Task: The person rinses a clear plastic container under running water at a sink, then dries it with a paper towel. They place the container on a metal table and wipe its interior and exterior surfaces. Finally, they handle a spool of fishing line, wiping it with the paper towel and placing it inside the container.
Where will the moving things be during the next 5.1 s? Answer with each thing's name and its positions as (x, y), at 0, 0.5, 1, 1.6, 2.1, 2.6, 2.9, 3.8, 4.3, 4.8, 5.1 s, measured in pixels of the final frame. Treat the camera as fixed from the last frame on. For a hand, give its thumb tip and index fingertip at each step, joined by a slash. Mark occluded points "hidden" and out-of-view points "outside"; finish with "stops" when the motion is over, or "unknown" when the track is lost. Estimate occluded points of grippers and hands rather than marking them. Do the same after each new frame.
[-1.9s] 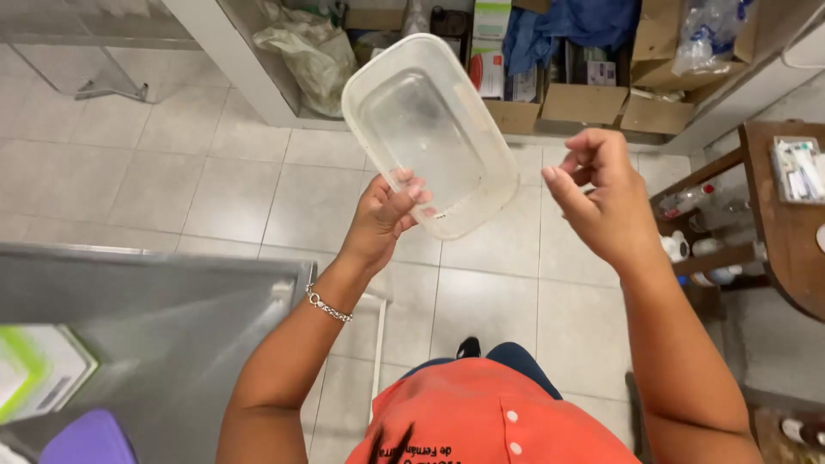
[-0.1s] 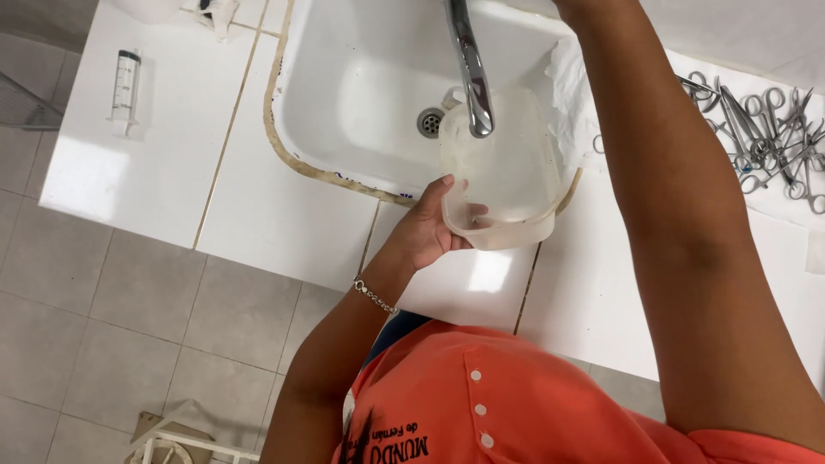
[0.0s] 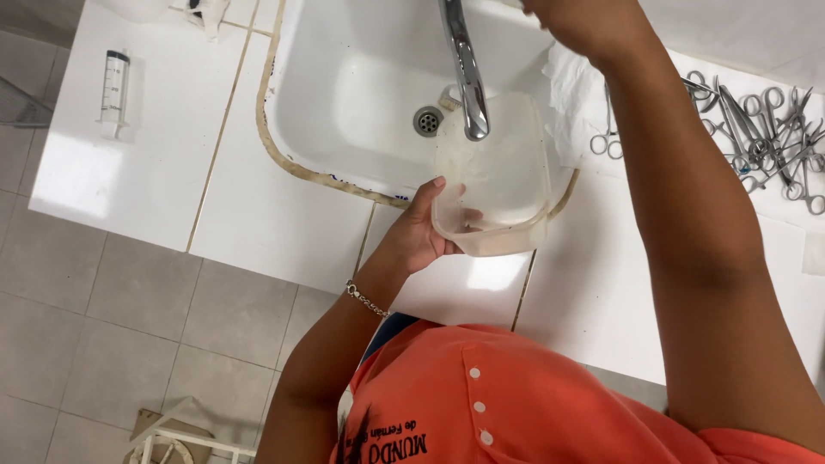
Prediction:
clear plastic container: (492, 174) (505, 141) (553, 93) (481, 123) (391, 114) (381, 114) (439, 143) (473, 147) (467, 144) (476, 152) (451, 151)
small clear scrub brush: (449, 98) (449, 98) (449, 98) (449, 98) (449, 98) (449, 98) (491, 77) (455, 126) (488, 120) (478, 149) (463, 148)
left hand: (440, 180)/(465, 193) (398, 118)/(441, 144) (415, 129)/(421, 134) (394, 118)/(402, 122) (387, 148)/(296, 75) (347, 147)/(270, 99) (388, 148)/(362, 118) (471, 169)/(417, 102) (472, 172)/(420, 98) (470, 176)/(455, 107) (458, 181)/(439, 111)
right hand: (527, 7)/(547, 25) (572, 87)/(563, 90) (584, 116)/(557, 77) (560, 129)/(564, 109) (519, 139)/(528, 116) (548, 91)/(547, 68) (490, 80)/(489, 78) (477, 120)/(476, 110) (487, 119)/(478, 116) (480, 136)/(483, 133) (462, 145)/(468, 153)

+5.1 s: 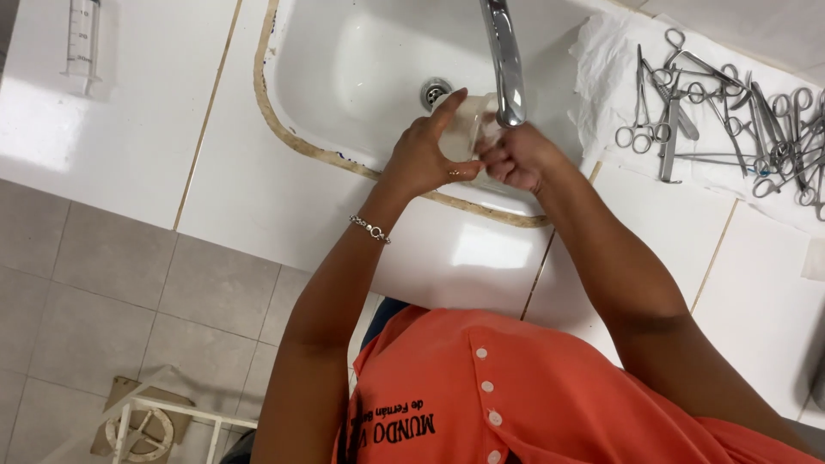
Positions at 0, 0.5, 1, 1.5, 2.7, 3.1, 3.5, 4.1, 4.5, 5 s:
clear plastic container: (474, 135) (481, 136) (491, 139) (478, 125) (471, 137) (478, 134) (483, 144) (490, 143) (496, 145) (491, 139)
small clear scrub brush: (487, 133) (488, 136) (474, 165) (479, 148) (489, 149) (522, 125) (446, 98) (477, 110) (472, 98) (479, 108)
left hand: (480, 169)/(464, 89) (477, 173)/(470, 92) (490, 157)/(476, 89) (472, 120)/(448, 89) (460, 102)/(442, 104) (452, 112)/(437, 85) (447, 126)/(454, 91) (446, 133)/(454, 94) (451, 134)/(460, 93) (445, 138)/(460, 90)
right hand: (484, 128)/(490, 137) (493, 129)/(499, 143) (477, 153)/(476, 157) (485, 130)/(486, 141) (495, 156)/(481, 143) (519, 149)/(526, 113) (458, 109)/(447, 112) (486, 98)/(475, 105) (487, 86)/(484, 92) (522, 110)/(522, 114)

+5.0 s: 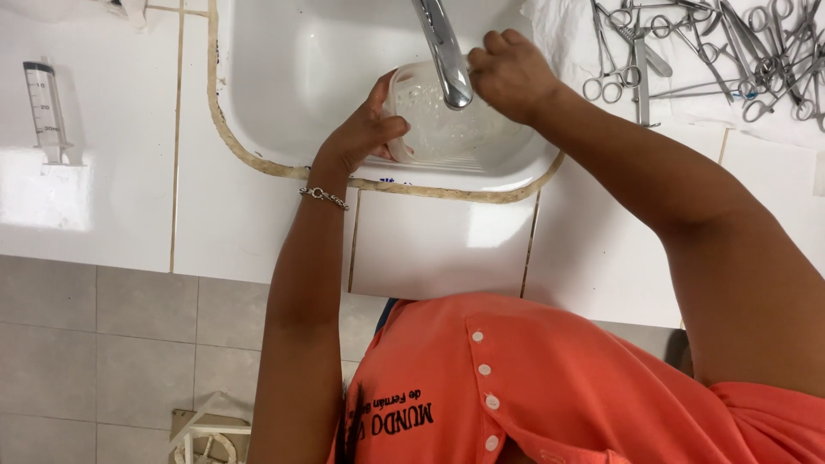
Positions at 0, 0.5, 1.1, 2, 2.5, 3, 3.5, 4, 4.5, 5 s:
clear plastic container: (451, 119) (449, 120) (459, 120) (424, 112) (410, 115) (413, 102) (372, 63) (312, 62) (407, 100) (458, 95)
small clear scrub brush: (438, 88) (448, 95) (433, 124) (438, 124) (422, 121) (453, 96) (487, 68) (483, 82) (486, 36) (552, 25)
left hand: (403, 127)/(411, 75) (406, 126)/(411, 73) (412, 138)/(418, 78) (386, 96)/(380, 77) (378, 87)/(384, 96) (375, 87)/(379, 96) (337, 87)/(324, 43) (284, 106)/(318, 49) (360, 111)/(386, 52) (435, 115)/(394, 48)
right hand: (486, 81)/(487, 86) (476, 88)/(460, 92) (427, 146)/(425, 139) (442, 143)/(449, 132) (451, 122)/(447, 115) (472, 100)/(478, 104) (488, 88)/(507, 89) (480, 101)/(498, 95) (486, 80)/(471, 44) (524, 54)/(529, 30)

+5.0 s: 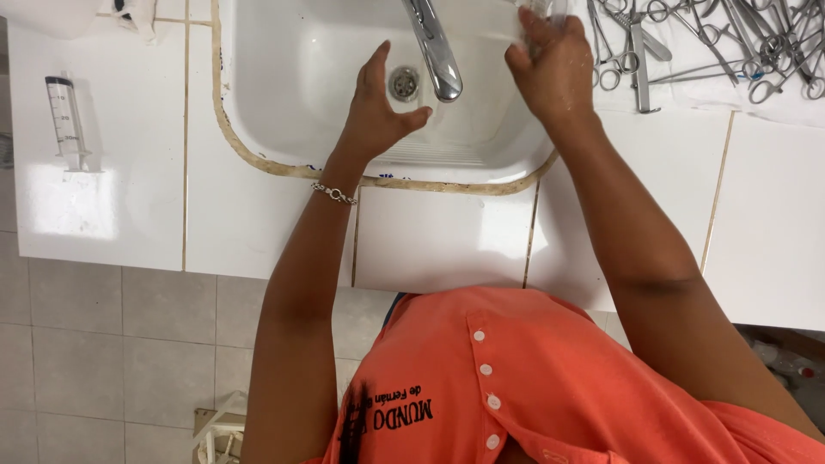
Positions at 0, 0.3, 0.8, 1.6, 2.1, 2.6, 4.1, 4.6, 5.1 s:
clear plastic container: (451, 90) (461, 66) (421, 89) (399, 86) (369, 79) (368, 76) (429, 90) (438, 92) (446, 84)
small clear scrub brush: (541, 15) hidden hidden (426, 108) (368, 126) (381, 113) hidden (411, 60) (385, 74)
left hand: (429, 112)/(386, 47) (403, 88)/(392, 75) (360, 101)/(350, 71) (347, 108)/(339, 66) (313, 98)/(301, 71) (331, 96)/(330, 91) (379, 100)/(385, 73) (395, 110)/(392, 68) (393, 113)/(393, 77)
right hand: (515, 46)/(519, 21) (526, 9)/(537, 28) (487, 74)/(497, 79) (417, 122)/(428, 128) (377, 143)/(399, 140) (395, 133)/(397, 105) (453, 107)/(450, 87) (406, 83)/(413, 100) (394, 76)/(396, 74)

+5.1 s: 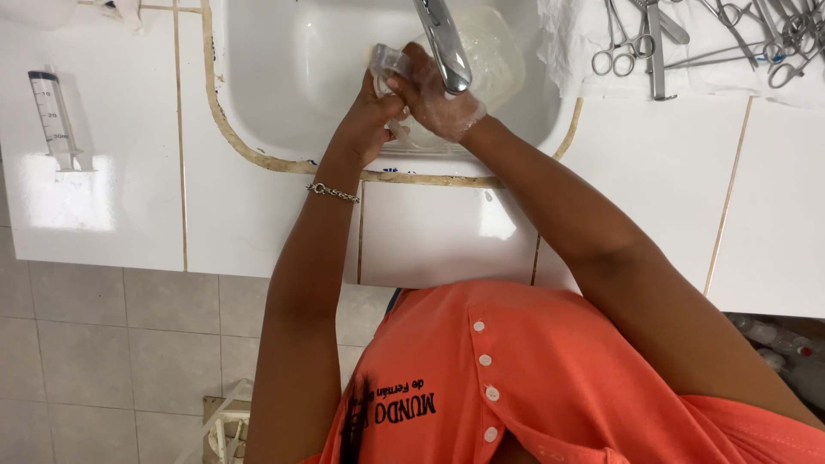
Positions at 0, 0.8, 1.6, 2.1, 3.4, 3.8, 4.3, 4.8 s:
clear plastic container: (454, 77) (436, 89) (444, 102) (450, 106) (431, 87) (402, 91) (274, 51) (279, 57)
small clear scrub brush: (389, 67) hidden hidden hidden (458, 24) (472, 33) (478, 89) (492, 96)
left hand: (398, 109)/(398, 70) (399, 117)/(401, 67) (411, 114)/(413, 70) (409, 115)/(414, 71) (433, 119)/(463, 113) (330, 110)/(354, 46) (252, 103)/(221, 51) (271, 108)/(210, 81)
right hand: (398, 70)/(400, 67) (465, 86)/(463, 56) (478, 118)/(478, 115) (477, 122)/(479, 129) (440, 44)/(445, 22) (473, 58)/(484, 60) (486, 113)/(497, 105) (519, 62)/(527, 62)

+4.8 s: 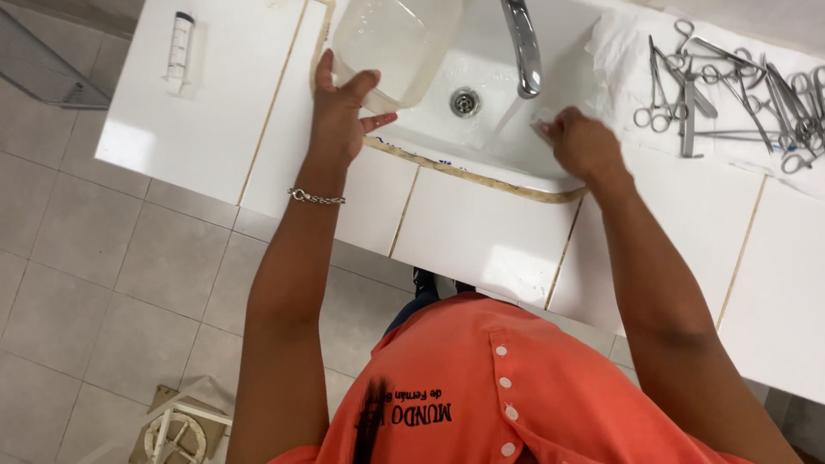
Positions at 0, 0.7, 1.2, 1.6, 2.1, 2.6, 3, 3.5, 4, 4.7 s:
clear plastic container: (393, 45) (382, 44) (341, 23) (322, 34) (321, 26) (361, 69) (407, 67) (471, 200) (454, 215) (454, 215)
small clear scrub brush: (544, 130) (581, 89) (374, 169) (343, 159) (343, 159) (343, 159) (343, 159) (343, 159) (343, 159) hidden
white paper towel roll: outside outside outside outside outside outside outside outside outside (117, 114)
chrome lever faucet: (522, 45) (522, 45) (522, 45) outside outside outside stops
left hand: (378, 77)/(328, 54) (348, 107)/(353, 77) (312, 85)/(268, 62) (289, 106)/(262, 85) (310, 115)/(267, 94) (327, 145)/(289, 77) (328, 139)/(335, 113) (388, 168)/(364, 154) outside (82, 158)/(60, 141)
right hand: (575, 104)/(581, 107) (572, 95)/(586, 95) (382, 189)/(380, 181) outside outside (488, 98)/(485, 13) (476, 89)/(522, 6) (536, 212)/(536, 141) (516, 188)/(554, 149) (142, 204)/(83, 81)

